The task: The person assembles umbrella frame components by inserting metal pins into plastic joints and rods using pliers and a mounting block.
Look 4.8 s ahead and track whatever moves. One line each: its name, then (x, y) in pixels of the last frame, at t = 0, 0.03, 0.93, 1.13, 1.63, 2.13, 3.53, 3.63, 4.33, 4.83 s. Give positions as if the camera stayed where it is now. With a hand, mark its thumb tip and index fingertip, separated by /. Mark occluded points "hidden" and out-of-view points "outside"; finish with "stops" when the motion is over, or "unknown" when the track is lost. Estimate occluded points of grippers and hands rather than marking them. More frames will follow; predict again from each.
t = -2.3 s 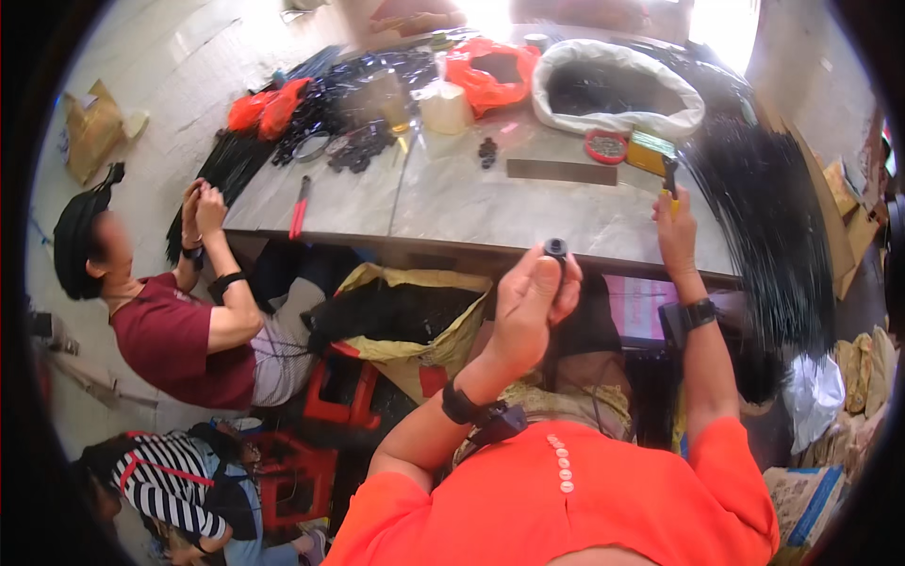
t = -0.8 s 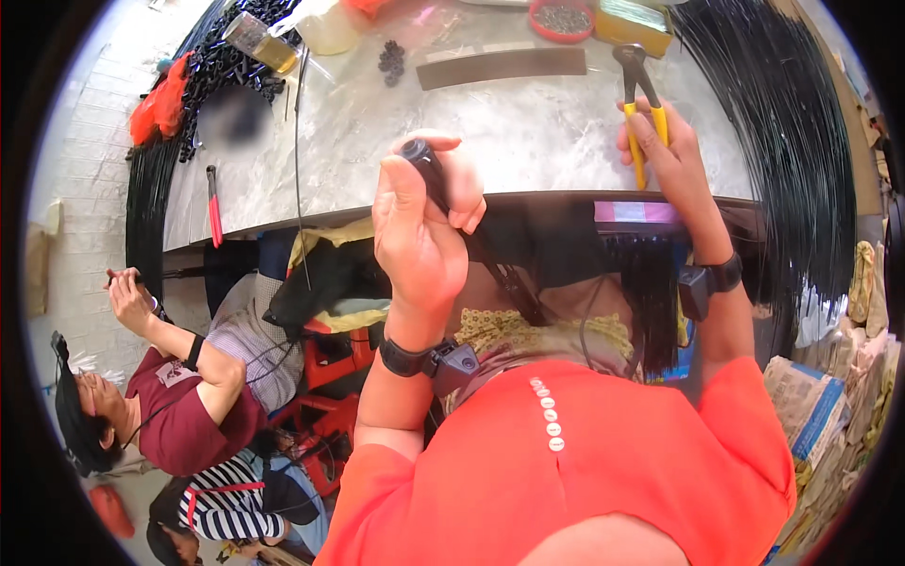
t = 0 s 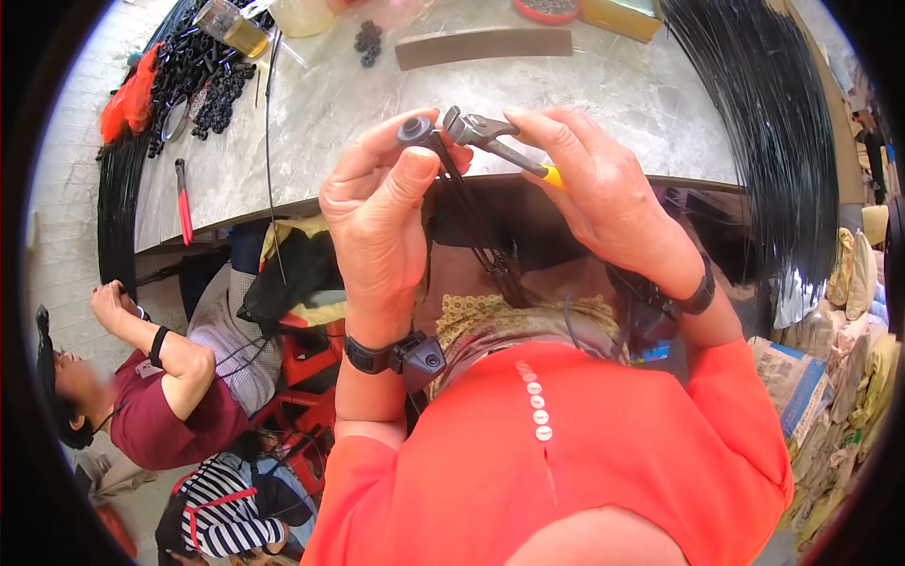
black umbrella frame assembly: (460, 202) (458, 203) (466, 208) (470, 206) (466, 208) (482, 193) (454, 176) (453, 183) (464, 198) (473, 201)
yellow-handled pliers: (516, 153) (515, 153) (525, 157) (528, 153) (527, 149) (552, 121) (648, 90) stops
left hand: (423, 155)/(422, 112) (423, 157)/(421, 114) (444, 162)/(431, 120) (444, 158)/(433, 112) (442, 160)/(430, 114) (453, 147)/(448, 112) (424, 155)/(423, 117) (430, 160)/(420, 122) (433, 168)/(427, 125) (439, 170)/(434, 125)
right hand: (543, 175)/(519, 118) (543, 174)/(518, 117) (556, 169)/(531, 114) (561, 166)/(538, 117) (556, 159)/(548, 124) (551, 158)/(576, 125) (548, 8)/(554, 7) (544, 1)/outside outside outside

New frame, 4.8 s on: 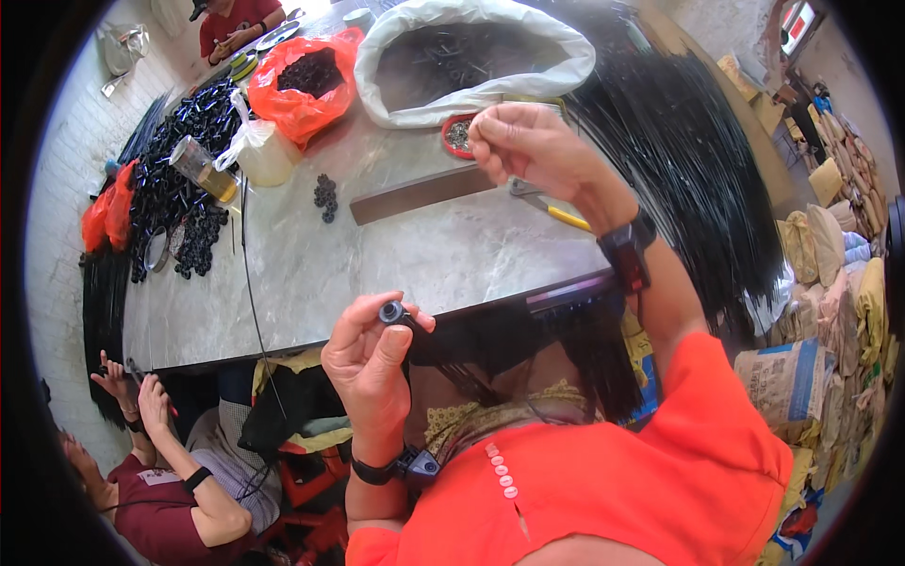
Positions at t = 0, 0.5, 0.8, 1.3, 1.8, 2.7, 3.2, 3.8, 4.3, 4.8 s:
black umbrella frame assembly: (430, 347) (436, 358) (434, 353) (428, 348) (427, 351) (426, 357) (425, 356) (425, 363) (412, 360) (404, 356)
yellow-handled pliers: (549, 207) (549, 207) (549, 207) (549, 207) (549, 207) (549, 207) (549, 207) (549, 207) (543, 197) (504, 303)
small metal pin: (474, 125) (468, 236) (456, 239) (449, 237) (450, 262) (408, 323) (407, 322) (407, 333) hidden hidden
left hand: (401, 330)/(391, 291) (407, 339)/(396, 295) (406, 336)/(396, 293) (403, 329)/(395, 295) (402, 335)/(393, 299) (405, 345)/(386, 309) (406, 345)/(385, 307) (411, 355)/(382, 321) (382, 340)/(372, 307) (384, 335)/(371, 304)
right hand: (486, 121)/(472, 140) (479, 233)/(478, 235) (466, 235)/(466, 237) (458, 231)/(451, 223) (459, 256)/(450, 251) (421, 322)/(411, 319) (415, 321)/(411, 319) (412, 329)/(406, 302) (516, 221)/(535, 186) (507, 329)/(506, 326)

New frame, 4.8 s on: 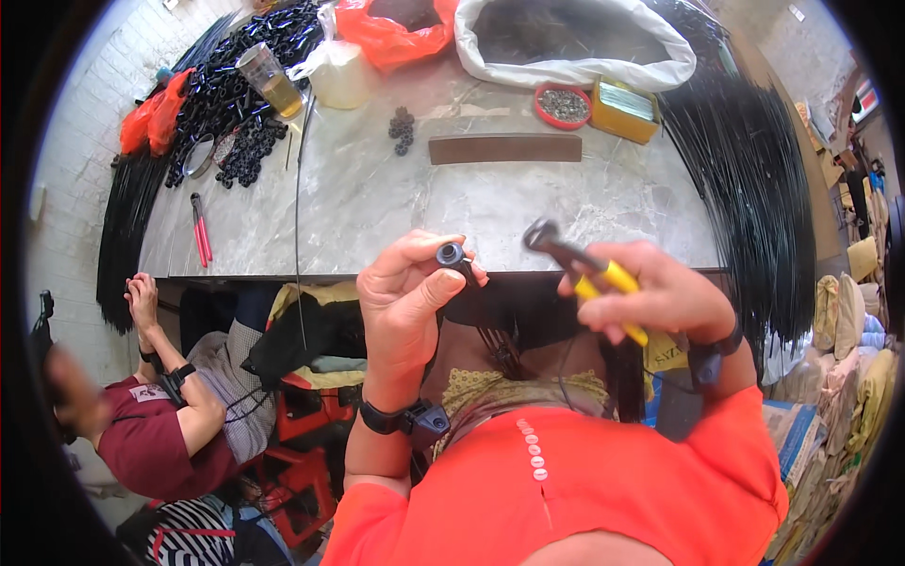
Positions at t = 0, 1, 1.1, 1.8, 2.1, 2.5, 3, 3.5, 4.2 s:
black umbrella frame assembly: (477, 304) (498, 313) (498, 313) (496, 308) (491, 312) (489, 322) (487, 299) (434, 308) (454, 300)
yellow-handled pliers: (591, 273) (594, 290) (594, 290) (592, 285) (594, 282) (591, 284) (585, 284) (630, 177) (652, 202)
left hand: (461, 277)/(455, 240) (494, 283)/(487, 249) (494, 283)/(487, 250) (491, 272)/(485, 245) (484, 276)/(480, 245) (486, 286)/(479, 256) (477, 268)/(465, 228) (486, 343)/(489, 332) (376, 322)/(372, 274)
right hand: (584, 301)/(578, 298) (584, 326)/(564, 308) (584, 326)/(565, 310) (572, 307)/(579, 303) (581, 304)/(589, 298) (577, 307)/(597, 303) (542, 293)/(559, 295) (610, 199)/(618, 190) (581, 346)/(572, 337)

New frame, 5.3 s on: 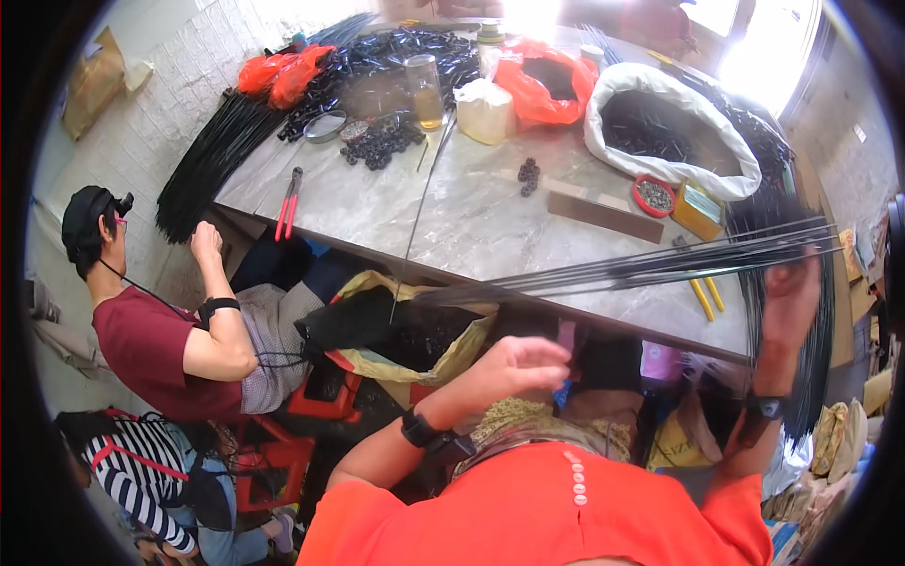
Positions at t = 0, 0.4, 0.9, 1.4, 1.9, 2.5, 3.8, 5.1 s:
black umbrella frame assembly: (651, 266) (762, 280) (791, 311) (772, 263) (660, 275) (651, 290) (643, 307) (578, 301)
left hand: (557, 371)/(568, 360) (415, 289)/(410, 279) (376, 264)/(362, 244) (642, 317)/(649, 266) (617, 304)/(627, 294) (602, 299)/(611, 292) (589, 337)/(589, 342) (478, 289)/(468, 269)
right hand: (811, 250)/(801, 244) (877, 271)/(880, 245) (873, 248)/(881, 212) (811, 180)/(806, 192) (692, 217)/(694, 227) (704, 232)/(694, 240) (680, 209)/(674, 216) (626, 165)/(627, 182)

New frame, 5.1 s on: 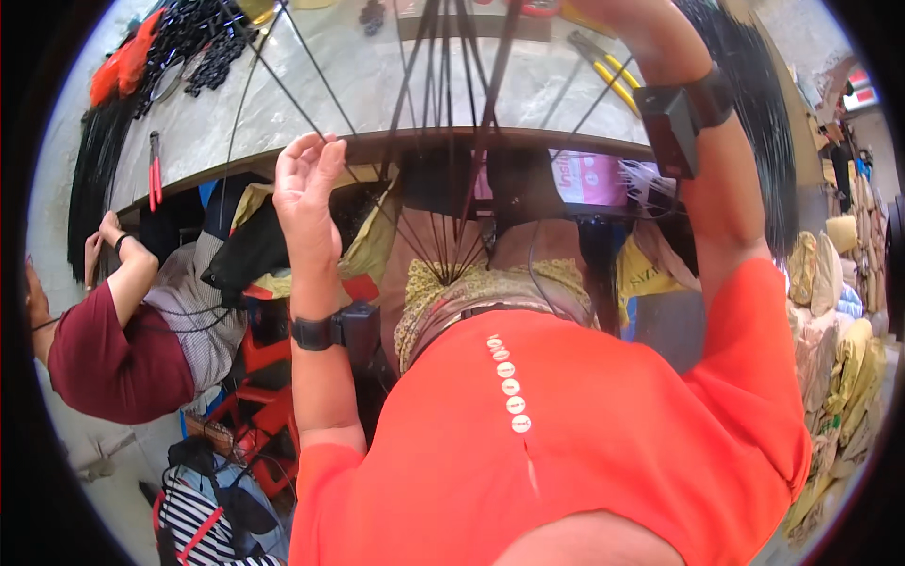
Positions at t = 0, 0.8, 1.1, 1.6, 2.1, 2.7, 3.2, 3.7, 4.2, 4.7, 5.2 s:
black umbrella frame assembly: (445, 113) (602, 58) (643, 224) (667, 331) hidden hidden hidden hidden hidden hidden hidden
bunch of black umbrella ribs: hidden hidden hidden hidden hidden hidden (691, 132) (663, 127) (671, 138) stops
left hand: (330, 149)/(318, 134) (514, 168)/(510, 172) (599, 225)/(583, 203) (592, 248)/(614, 234) (818, 249)/(817, 291) (736, 163)/(730, 183) (688, 172)/(684, 177) (663, 165)/(660, 176) (674, 173)/(665, 179) (701, 176)/(688, 178) (684, 178)/(680, 182)

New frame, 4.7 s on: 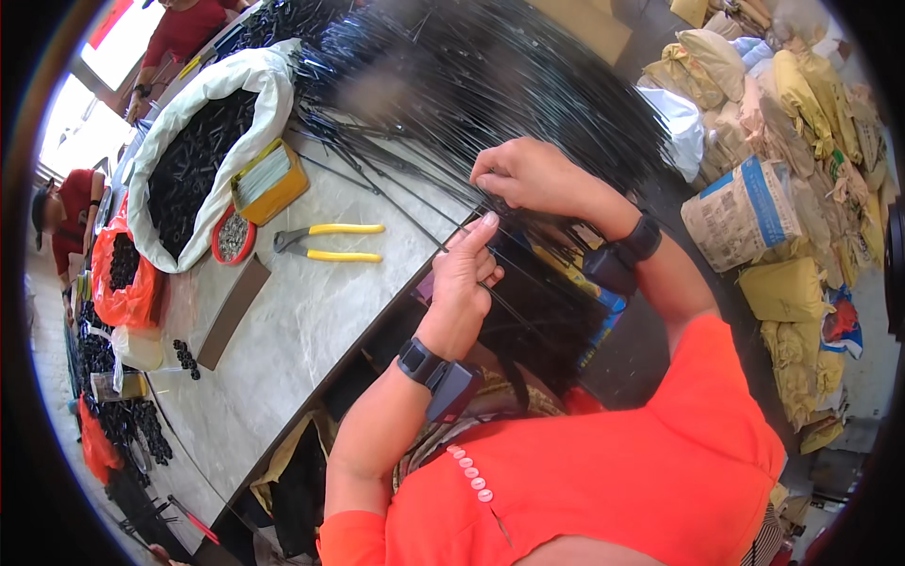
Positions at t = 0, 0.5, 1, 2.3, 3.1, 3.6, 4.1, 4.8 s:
bunch of black umbrella ribs: (431, 219) (431, 217) (429, 211) (424, 214) (426, 213) (406, 228) (336, 306) (198, 387)
left hand: (492, 215)/(484, 227) (481, 230)/(484, 233) (484, 221)/(485, 228) (485, 231)/(485, 229) (484, 228)/(486, 226) (445, 243)/(463, 246) (353, 312)/(367, 317) (220, 443)/(266, 444)
right hand: (483, 178)/(480, 177) (479, 186)/(471, 184) (478, 206)/(469, 201) (479, 200)/(474, 184) (481, 208)/(480, 212) (478, 190)/(485, 182) (440, 160)/(435, 152) (165, 375)/(175, 365)

